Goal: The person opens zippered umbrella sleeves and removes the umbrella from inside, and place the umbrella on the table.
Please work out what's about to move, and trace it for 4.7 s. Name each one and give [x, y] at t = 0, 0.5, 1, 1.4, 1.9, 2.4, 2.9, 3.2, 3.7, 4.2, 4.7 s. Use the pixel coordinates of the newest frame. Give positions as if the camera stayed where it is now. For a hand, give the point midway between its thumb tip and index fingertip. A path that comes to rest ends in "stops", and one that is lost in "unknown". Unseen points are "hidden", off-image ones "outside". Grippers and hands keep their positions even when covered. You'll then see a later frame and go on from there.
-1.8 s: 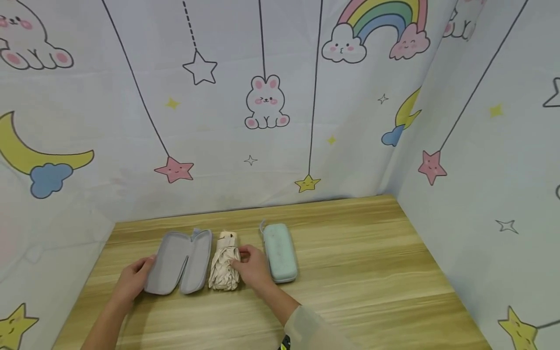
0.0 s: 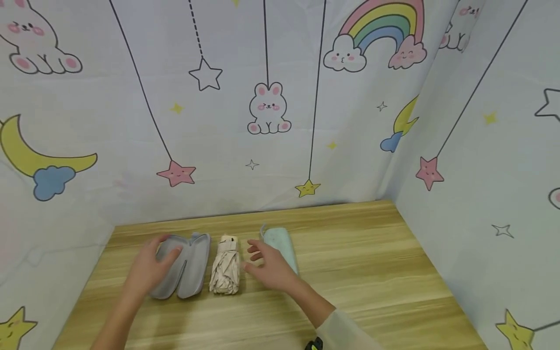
left hand: [174, 239] [195, 239] [206, 241] [222, 246] [246, 246] [260, 250] [264, 252] [267, 254] [267, 246] [273, 247] [275, 246]
right hand: [241, 250] [248, 248] [256, 248] [263, 247] [274, 243] [281, 241] [285, 245] [285, 246] [286, 244] [289, 246] [293, 241]

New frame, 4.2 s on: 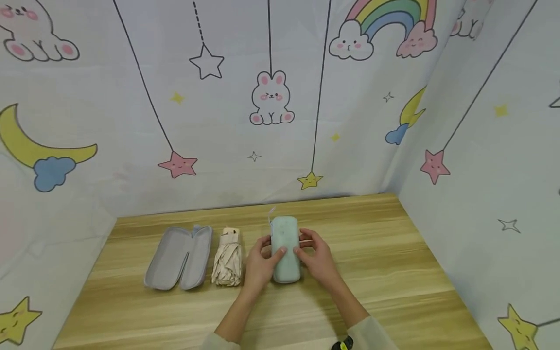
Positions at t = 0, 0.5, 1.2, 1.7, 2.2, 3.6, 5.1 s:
mint green zippered umbrella case: [285, 250] [286, 249] [293, 254] [300, 254] stops
left hand: [274, 240] [277, 239] [285, 245] [293, 247] stops
right hand: [291, 238] [295, 234] [293, 221] [298, 229] [300, 234] [298, 231] [308, 228]

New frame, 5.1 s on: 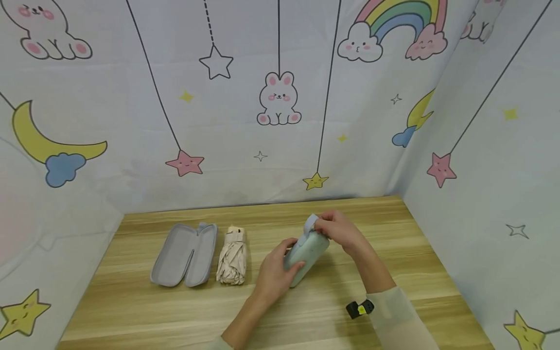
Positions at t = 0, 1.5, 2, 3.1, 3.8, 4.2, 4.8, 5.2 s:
mint green zippered umbrella case: [305, 256] [299, 254] [302, 255] [302, 256] [297, 253] [298, 253] [295, 250] [295, 249]
left hand: [296, 249] [290, 246] [293, 248] [291, 247] [288, 242] [286, 241] stops
right hand: [312, 228] [302, 225] [305, 228] [309, 229] [316, 228] [312, 227] [305, 218] [305, 219]

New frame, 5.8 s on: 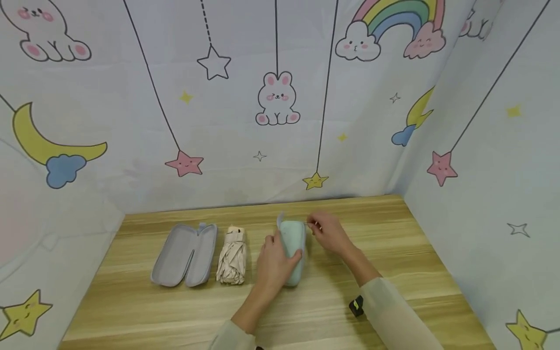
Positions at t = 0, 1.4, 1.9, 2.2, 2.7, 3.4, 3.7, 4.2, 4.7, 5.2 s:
left hand: [285, 239] [288, 247] [289, 245] [289, 245] [290, 243] [302, 249] [301, 247] unknown
right hand: [303, 224] [305, 236] [307, 236] [307, 237] [306, 237] [307, 236] [307, 237] [307, 238] stops

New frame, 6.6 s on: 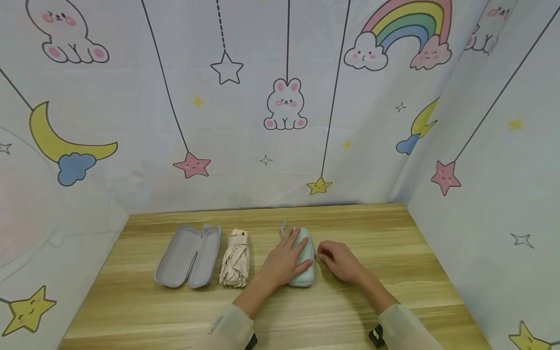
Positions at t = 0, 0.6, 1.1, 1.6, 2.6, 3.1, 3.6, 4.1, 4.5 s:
right hand: [313, 254] [313, 257] [314, 258] [312, 260] [314, 265] [315, 267] [315, 269] [315, 272] [315, 274]

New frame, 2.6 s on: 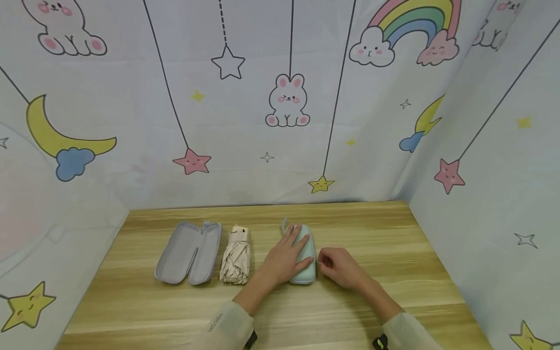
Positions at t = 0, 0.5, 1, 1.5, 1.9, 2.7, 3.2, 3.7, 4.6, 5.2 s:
right hand: [315, 263] [315, 265] [316, 267] [316, 270] [316, 272] [316, 277] [316, 278] [315, 281] [313, 284] [309, 287]

